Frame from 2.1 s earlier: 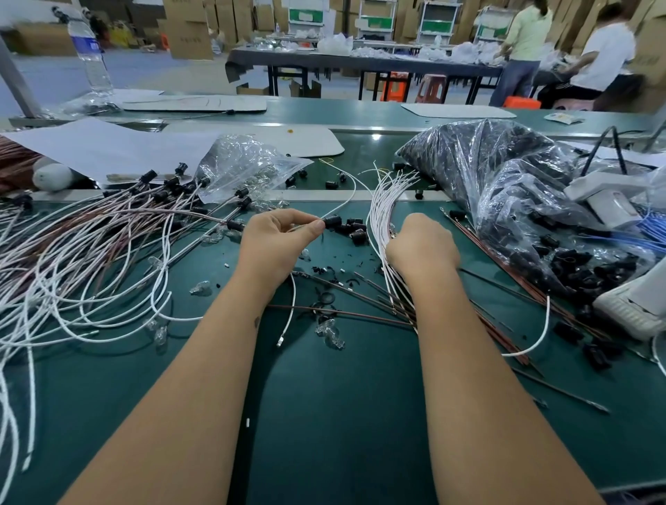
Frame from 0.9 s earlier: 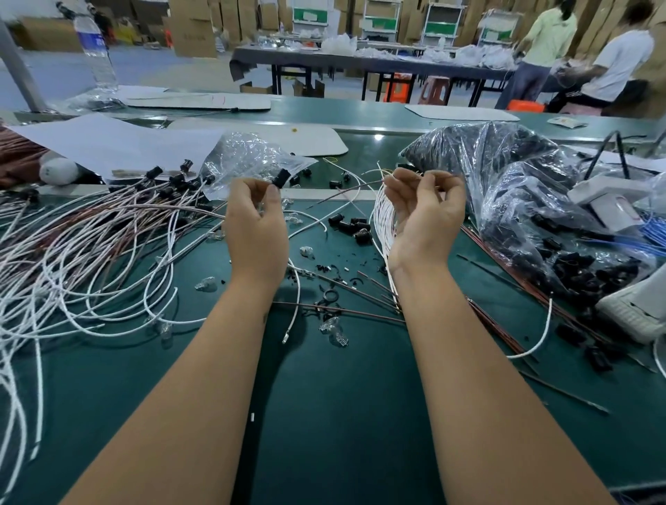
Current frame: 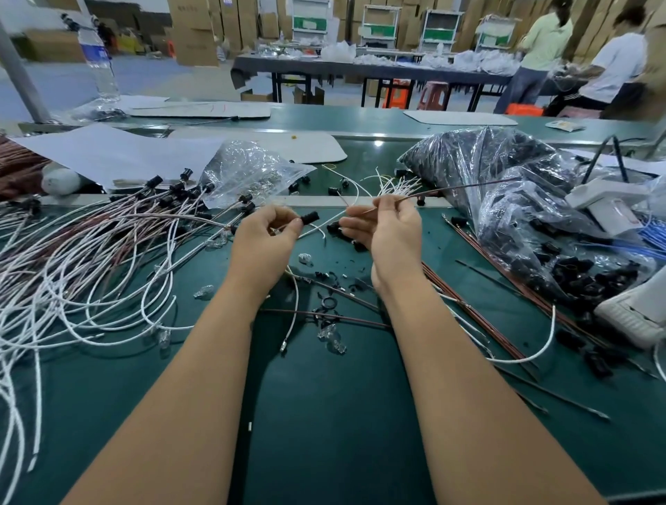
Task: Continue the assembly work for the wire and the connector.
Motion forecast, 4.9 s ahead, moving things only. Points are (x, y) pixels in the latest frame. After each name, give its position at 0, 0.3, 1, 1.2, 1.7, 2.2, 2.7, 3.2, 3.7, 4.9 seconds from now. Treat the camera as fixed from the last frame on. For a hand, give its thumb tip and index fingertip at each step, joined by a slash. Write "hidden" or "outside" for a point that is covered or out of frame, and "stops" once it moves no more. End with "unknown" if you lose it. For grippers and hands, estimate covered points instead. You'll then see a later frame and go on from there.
black connector socket: (309, 218) (322, 224) (323, 229) (324, 227) (326, 220) (324, 219) (322, 219) (327, 221) stops
brown wire: (427, 192) (418, 190) (400, 195) (399, 186) (372, 203) (319, 213) (221, 276) (222, 276) (223, 281) (221, 282)
white wire: (179, 328) (182, 327) (182, 328) (183, 328) (185, 328) (183, 300) (193, 318) stops
left hand: (300, 219)/(301, 221) (312, 224)/(315, 226) (313, 228)/(317, 230) (313, 227)/(315, 228) (320, 229)/(321, 223) (265, 229)/(263, 227) (316, 226)/(315, 223) (319, 229)/(319, 230) stops
right hand: (387, 197)/(372, 202) (383, 194)/(368, 202) (370, 201)/(355, 199) (362, 204)/(348, 201) (337, 213)/(320, 223) (348, 205)/(349, 205) (331, 214)/(333, 211) (347, 213)/(342, 212) (342, 216)/(338, 218) (353, 215)/(336, 218)

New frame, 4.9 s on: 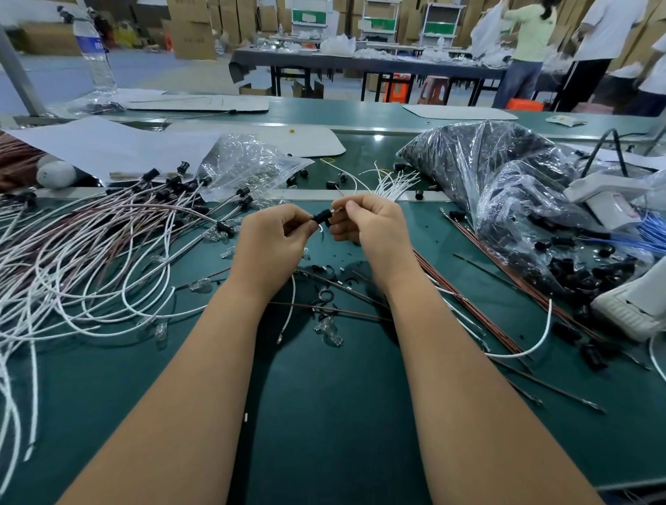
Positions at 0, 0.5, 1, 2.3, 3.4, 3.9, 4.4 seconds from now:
black connector socket: (323, 217) (323, 215) (319, 208) (318, 222) (319, 224) (317, 224) (309, 215)
brown wire: (216, 275) (216, 276) (211, 282) (190, 293) (186, 298) stops
white wire: (189, 312) (189, 312) (186, 312) (171, 316) stops
left hand: (312, 224)/(315, 225) (315, 225)/(317, 227) (311, 218)/(313, 224) (309, 226)/(317, 228) (313, 224)/(312, 226) (309, 221)/(310, 227) (299, 213)/(305, 220)
right hand: (350, 208)/(333, 210) (340, 211)/(338, 208) (322, 214)/(321, 209) (329, 212)/(327, 213) (332, 214)/(331, 220) (331, 215)/(327, 219) (324, 203)/(324, 206)

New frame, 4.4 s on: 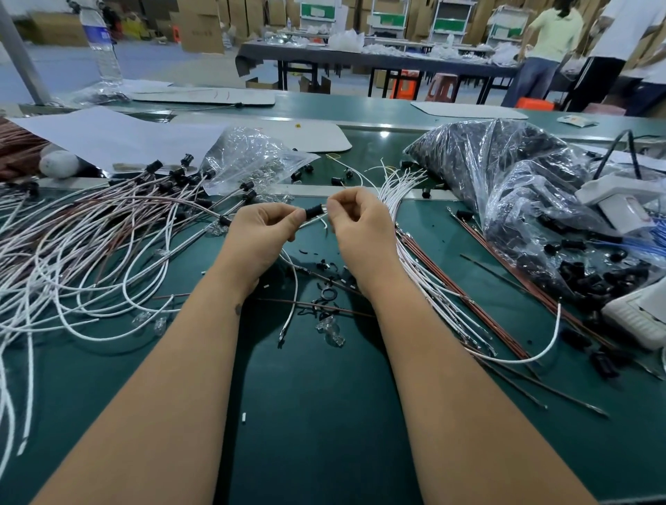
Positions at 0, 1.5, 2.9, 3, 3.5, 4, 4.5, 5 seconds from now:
brown wire: (182, 295) (196, 291) (198, 279) (199, 279) (200, 279) (206, 275) (210, 273) (216, 275)
white wire: (166, 310) (177, 307) (174, 305) (175, 305) (177, 298) (183, 300) (187, 303) (190, 303)
left hand: (304, 209)/(309, 216) (304, 221)/(309, 227) (305, 216)/(311, 215) (306, 218)/(311, 217) (305, 220)/(305, 214) (313, 221)/(311, 215) (305, 217)/(305, 213) (321, 217)/(316, 216)
right hand: (329, 200)/(329, 202) (320, 212)/(318, 213) (330, 211)/(329, 204) (329, 210)/(329, 203) (342, 202)/(336, 201) (333, 206)/(331, 203) (329, 207)/(324, 202) (332, 204)/(332, 196)

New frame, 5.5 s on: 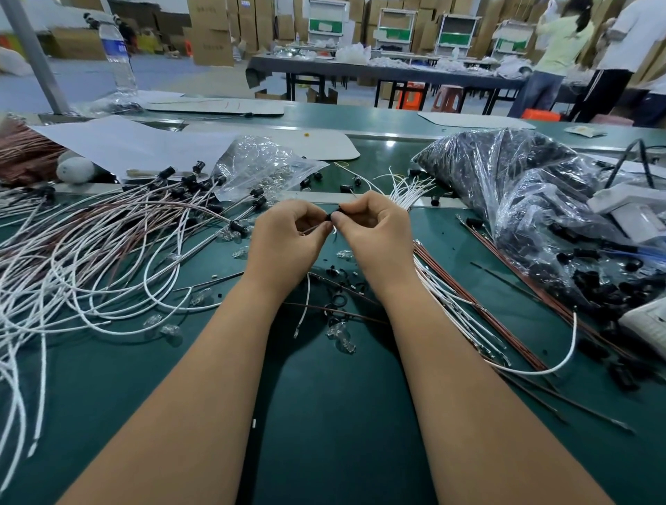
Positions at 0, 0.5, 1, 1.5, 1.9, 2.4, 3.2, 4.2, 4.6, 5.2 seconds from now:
black connector socket: (333, 214) (339, 217) (324, 216) (339, 201) (334, 208) (311, 200) (334, 216) (338, 218) (335, 217) (333, 227)
brown wire: (227, 278) (216, 286) (228, 262) (223, 269) (228, 273) (216, 275) (226, 265) (220, 268) (214, 271) (212, 272)
white wire: (201, 308) (194, 309) (197, 303) (197, 304) (201, 307) (190, 310) (193, 302) (193, 304) (192, 306) (188, 304)
left hand: (330, 222)/(327, 221) (333, 221)/(338, 217) (314, 221)/(325, 216) (328, 215)/(332, 213) (324, 216)/(327, 224) (302, 209)/(308, 215) (322, 215)/(334, 217) (326, 220)/(329, 224) (326, 214)/(327, 221) (326, 224)/(326, 228)
right hand: (335, 217)/(340, 214) (344, 211)/(345, 194) (316, 229)/(320, 210) (331, 211)/(332, 199) (346, 206)/(342, 196) (346, 250)/(334, 251) (355, 197)/(356, 201) (349, 206)/(348, 211) (346, 207)/(347, 216) (343, 216)/(344, 230)

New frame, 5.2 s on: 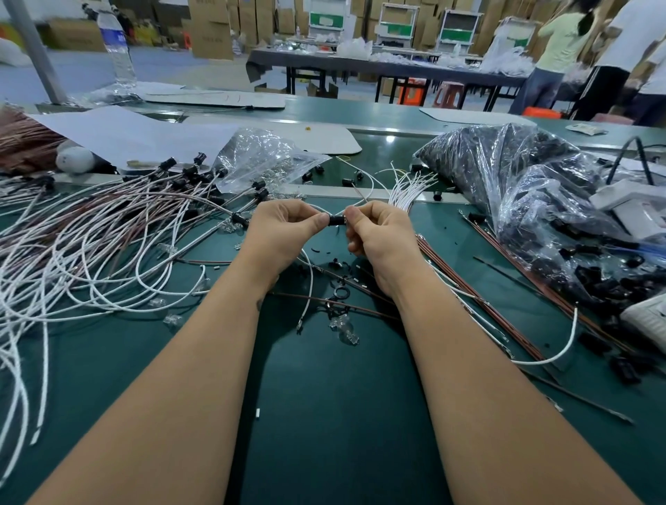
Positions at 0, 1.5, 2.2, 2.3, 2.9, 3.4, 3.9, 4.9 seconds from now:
black connector socket: (336, 220) (341, 202) hidden hidden hidden hidden hidden hidden
brown wire: (214, 263) (231, 266) hidden hidden hidden hidden hidden hidden
white wire: hidden hidden hidden hidden hidden hidden (459, 243) (477, 253)
left hand: (330, 216)/(330, 220) (340, 198)/(341, 214) (123, 190)/(121, 186) (149, 211)/(126, 204) (331, 179)/(355, 151) (321, 182)/(322, 189) (335, 199)/(327, 213) (315, 214)/(314, 200)
right hand: (347, 209)/(347, 222) (347, 195)/(351, 201) (392, 227)/(399, 226) (386, 235)/(399, 237) (426, 211)/(419, 209) (424, 186)/(412, 183) (355, 207)/(351, 207) (355, 203)/(347, 199)

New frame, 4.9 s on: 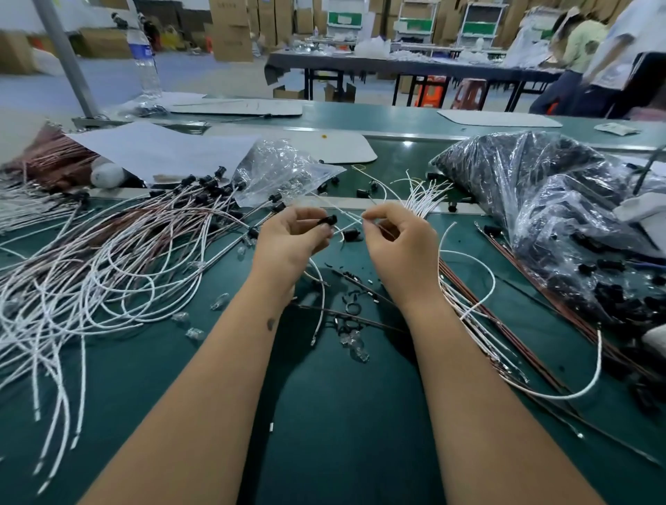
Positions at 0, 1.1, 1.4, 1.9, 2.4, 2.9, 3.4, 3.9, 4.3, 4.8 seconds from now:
black connector socket: (329, 220) (348, 234) (342, 232) (377, 221) (364, 221) (346, 230) (347, 230) (340, 224) (348, 227) (348, 231)
white wire: (489, 273) (486, 275) (484, 273) (465, 268) (342, 230) (381, 335) (375, 333) (371, 322) stops
left hand: (327, 231)/(326, 217) (338, 226)/(337, 231) (337, 218)/(333, 236) (266, 192)/(262, 234) (295, 213)/(302, 216) (321, 223)/(333, 216) (336, 231)/(339, 235) (331, 227)/(333, 224) (339, 228)/(339, 228) (335, 230)/(342, 225)
right hand: (367, 221)/(359, 217) (372, 232)/(355, 211) (368, 237)/(351, 214) (378, 224)/(377, 221) (368, 222)/(368, 220) (350, 228)/(347, 217) (356, 231)/(355, 217) (371, 219)/(366, 217) (363, 225)/(357, 220) (363, 218)/(362, 222)

